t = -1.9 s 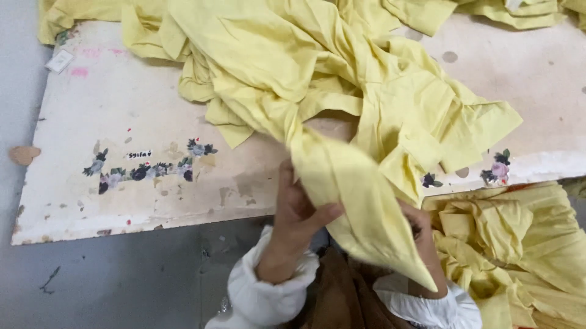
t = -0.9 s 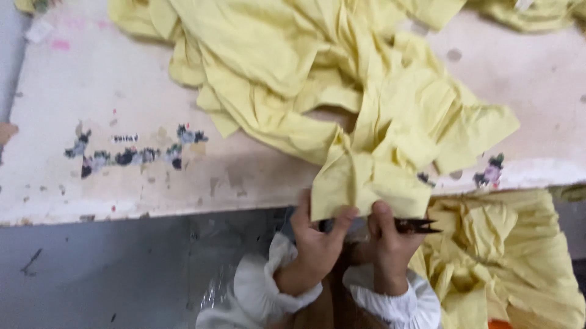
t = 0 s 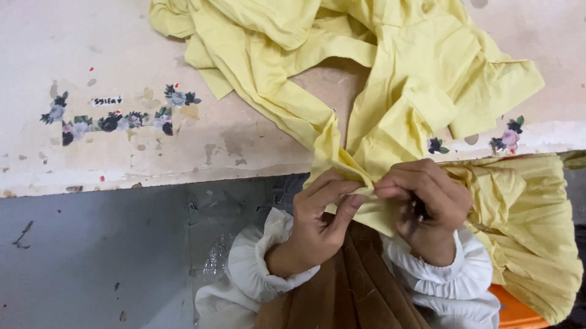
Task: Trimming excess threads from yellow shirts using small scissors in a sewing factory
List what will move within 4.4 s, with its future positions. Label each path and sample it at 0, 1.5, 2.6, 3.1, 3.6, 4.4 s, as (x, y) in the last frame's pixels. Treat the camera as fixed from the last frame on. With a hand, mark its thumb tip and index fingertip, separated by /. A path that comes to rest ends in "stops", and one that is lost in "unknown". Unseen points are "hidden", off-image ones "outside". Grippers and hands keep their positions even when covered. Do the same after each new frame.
yellow shirt: (366, 50) (357, 55) (364, 61) (358, 59) stops
small black thread snips: (418, 207) (407, 195) (402, 206) (407, 208) (468, 216) (428, 209)
left hand: (361, 196)/(362, 188) (359, 213)/(359, 217) (352, 236)/(338, 217) (342, 193)/(349, 162) (336, 190)/(333, 163) (349, 202)/(353, 185)
right hand: (395, 179)/(387, 189) (395, 202)/(405, 183) (385, 216)/(384, 179) (379, 207)/(390, 181) (405, 209)/(413, 197) (403, 192)/(399, 190)

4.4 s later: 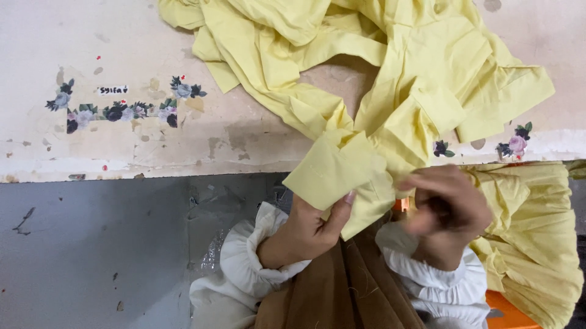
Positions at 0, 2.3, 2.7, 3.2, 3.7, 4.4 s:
yellow shirt: (371, 50) (378, 44) (387, 43) (382, 48) (369, 46) (365, 50)
small black thread snips: (435, 207) (449, 207) (417, 206) (457, 203) (412, 176) (444, 181)
left hand: (354, 197)/(360, 180) (369, 207)/(377, 179) (368, 201)/(377, 168) (336, 184)/(334, 148) (303, 211)/(251, 118) (295, 133)/(287, 131)
right hand: (410, 189)/(406, 186) (416, 218)/(438, 187) (401, 169)/(404, 173) (429, 163)/(450, 152) (382, 166)/(377, 166) (421, 175)/(397, 174)

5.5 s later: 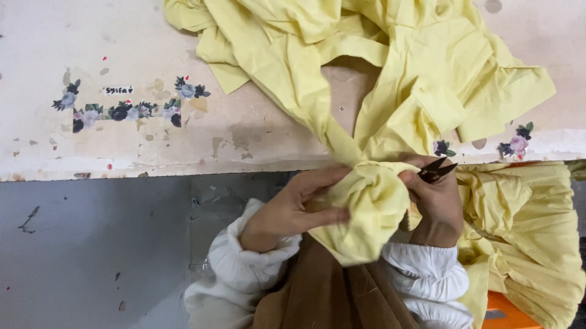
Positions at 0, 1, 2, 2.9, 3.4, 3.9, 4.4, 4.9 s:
yellow shirt: (371, 50) (384, 74) (360, 39) (346, 8) outside outside outside outside
small black thread snips: (436, 170) (493, 222) (439, 170) (390, 182) (382, 195) (393, 212) (406, 108) outside
left hand: (347, 212)/(361, 177) (283, 256)/(275, 232) (295, 168)/(305, 177) (327, 168)/(333, 165) (333, 186)/(350, 168) (345, 187)/(336, 191) (288, 114)/(234, 89) (266, 9)/outside
right hand: (408, 174)/(402, 164) (466, 235)/(433, 221) (406, 148)/(423, 145) (361, 171)/(350, 157) (354, 196)/(345, 183) (360, 199)/(350, 191) (390, 106)/(422, 63) outside

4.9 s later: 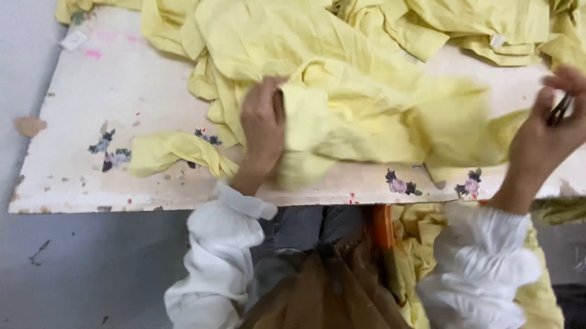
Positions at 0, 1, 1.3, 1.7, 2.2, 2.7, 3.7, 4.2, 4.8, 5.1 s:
yellow shirt: (334, 96) (318, 115) (329, 120) (348, 130) (343, 132) (347, 134) (344, 135) stops
small black thread snips: (560, 108) (449, 145) (457, 150) (425, 217) (445, 250) (391, 216) (419, 274) (380, 224) (433, 309) (391, 261)
left hand: (277, 98)/(287, 84) (349, 192)/(331, 156) (356, 209)/(361, 180) (351, 226)/(356, 201) (340, 231)/(341, 207) (342, 235)/(340, 205) (348, 239)/(349, 220) (352, 238)/(355, 213) (343, 217)/(333, 182) (352, 221)/(350, 194)
right hand: (543, 100)/(547, 81) (410, 122)/(410, 119) (436, 142)/(428, 122) (396, 204)/(397, 194) (409, 256)/(405, 241) (385, 211)/(395, 209) (399, 266)/(398, 270) (372, 226)/(381, 219) (391, 286)/(387, 287) (372, 248)/(371, 232)

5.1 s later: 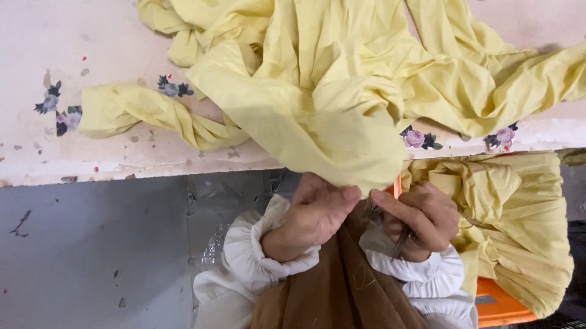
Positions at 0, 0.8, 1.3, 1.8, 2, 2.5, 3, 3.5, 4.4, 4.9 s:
yellow shirt: (343, 73) (348, 75) (345, 72) (345, 72) (346, 71) (327, 59) (327, 63) (330, 68) (325, 73) (333, 80)
small black thread snips: (403, 238) (406, 197) (427, 292) (405, 197) (422, 205) (461, 225) (474, 187) (435, 198) (377, 197) (369, 188)
left hand: (355, 190)/(353, 153) (354, 174)/(348, 135) (356, 171)/(355, 132) (359, 169)/(361, 133) (361, 171)/(360, 133) (318, 134)/(300, 110) (348, 165)/(350, 158) (312, 155)/(310, 132) (295, 168)/(305, 146) (318, 189)/(308, 158)
right hand: (380, 221)/(380, 201) (389, 202)/(400, 193) (408, 248)/(396, 255) (376, 201)/(392, 194) (412, 221)/(439, 212) (430, 192)/(435, 192) (454, 151)/(457, 147) (397, 180)/(391, 182) (349, 179)/(353, 157) (369, 228)/(367, 198)

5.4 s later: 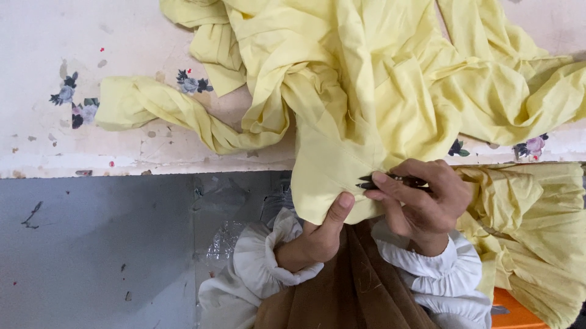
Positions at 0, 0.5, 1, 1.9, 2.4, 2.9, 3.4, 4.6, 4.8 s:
yellow shirt: (366, 78) (367, 75) (367, 80) (373, 83) (376, 84) (375, 78) (363, 73) (372, 73) (371, 75)
small black thread snips: (389, 183) (459, 235) (436, 223) (405, 194) (412, 235) (420, 280) (475, 186) (406, 175) (388, 178)
left hand: (349, 197)/(343, 168) (335, 189)/(341, 164) (308, 181)/(333, 154) (294, 176)/(316, 141) (298, 171)/(317, 134) (294, 169)/(326, 130) (305, 138)/(281, 109) (352, 195)/(340, 148) (356, 197)/(341, 149)
right hand: (370, 183)/(379, 179) (425, 223)/(408, 212) (408, 226)/(402, 213) (388, 200)/(399, 189) (376, 215)/(386, 215) (394, 260)/(389, 250) (454, 151)/(453, 152) (391, 183)/(410, 158) (373, 184)/(380, 171)

